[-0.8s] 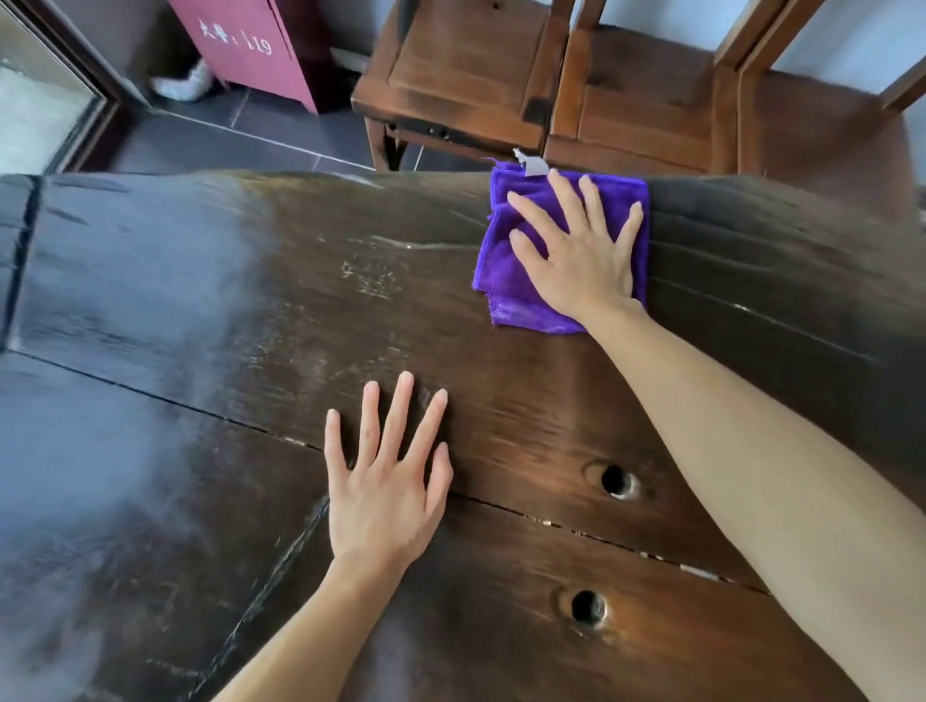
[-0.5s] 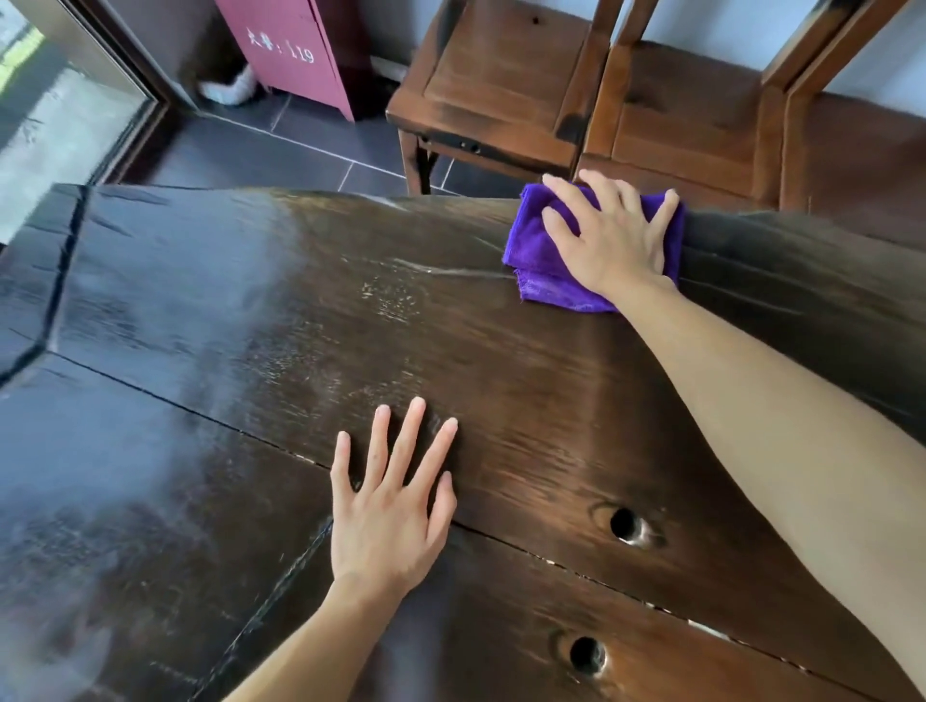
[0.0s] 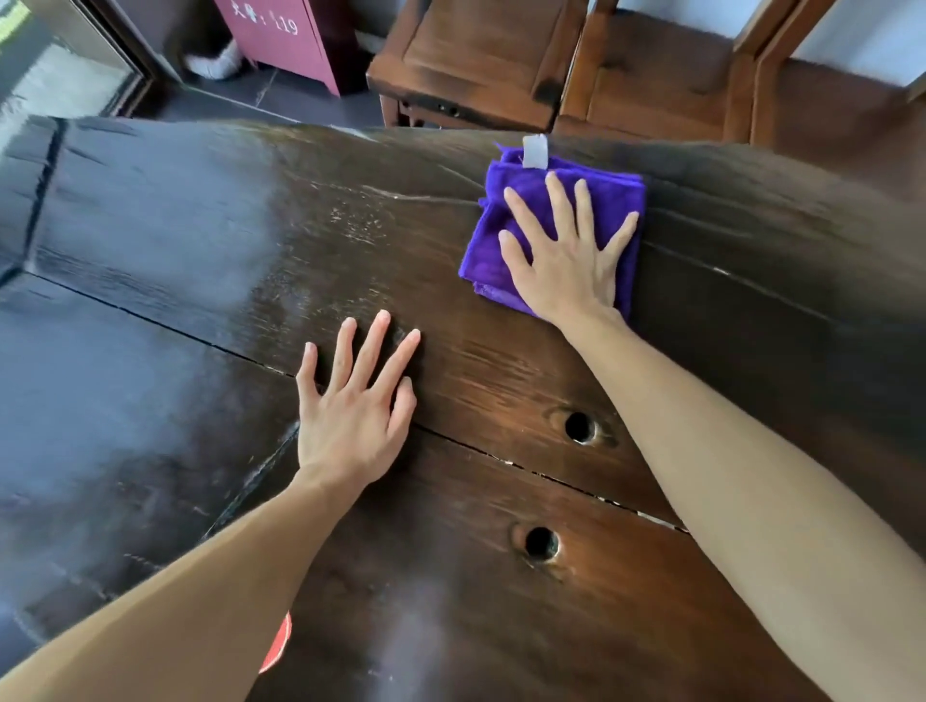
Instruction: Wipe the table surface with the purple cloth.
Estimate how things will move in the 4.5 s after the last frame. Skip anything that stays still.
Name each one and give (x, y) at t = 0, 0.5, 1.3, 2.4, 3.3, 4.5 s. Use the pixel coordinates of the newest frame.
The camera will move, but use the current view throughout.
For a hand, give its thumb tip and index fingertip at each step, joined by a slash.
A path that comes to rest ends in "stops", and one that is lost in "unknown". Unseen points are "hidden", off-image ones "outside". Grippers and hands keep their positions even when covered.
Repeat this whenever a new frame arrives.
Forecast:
folded purple cloth: (556, 236) (532, 445) outside outside outside hidden
left hand: (400, 384)/(406, 333) (406, 377)/(411, 328) (380, 687)/(381, 655) (445, 668)/outside outside unknown
right hand: (508, 233)/(515, 188) (482, 446)/(491, 391) outside/(440, 692) outside outside unknown

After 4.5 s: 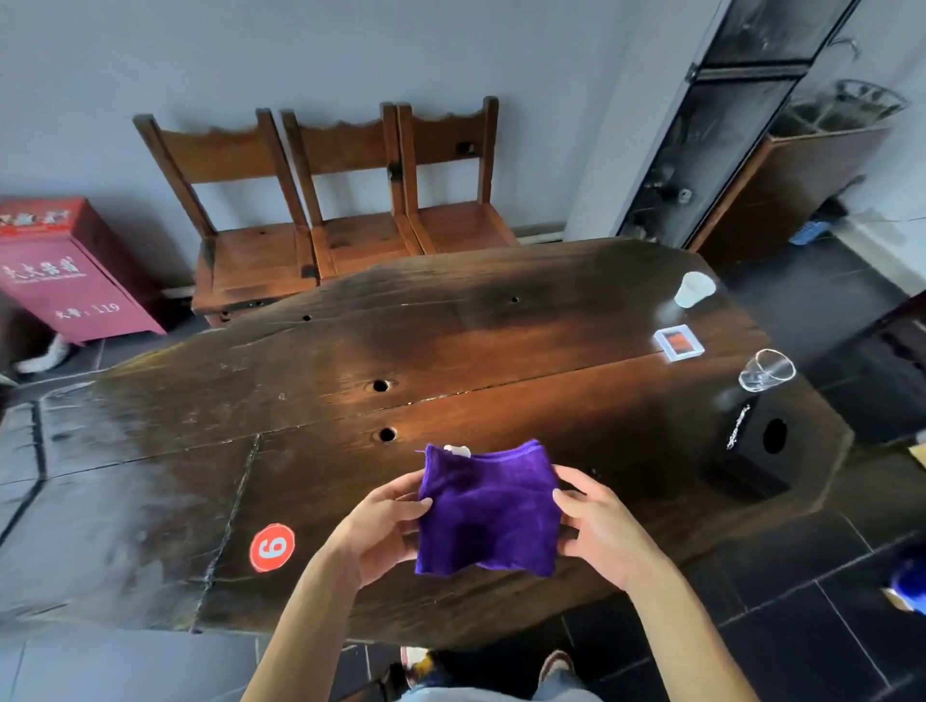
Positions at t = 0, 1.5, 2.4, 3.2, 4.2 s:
folded purple cloth: (488, 510) (768, 376) (634, 244) (591, 258) (607, 253)
left hand: (434, 515)/(448, 478) (726, 380)/(724, 355) (616, 245)/(602, 237) (567, 260)/(552, 257) (590, 265)/(580, 258)
right hand: (547, 496)/(541, 470) (806, 373)/(799, 354) (657, 242)/(652, 229) (613, 262)/(614, 254) (638, 263)/(634, 259)

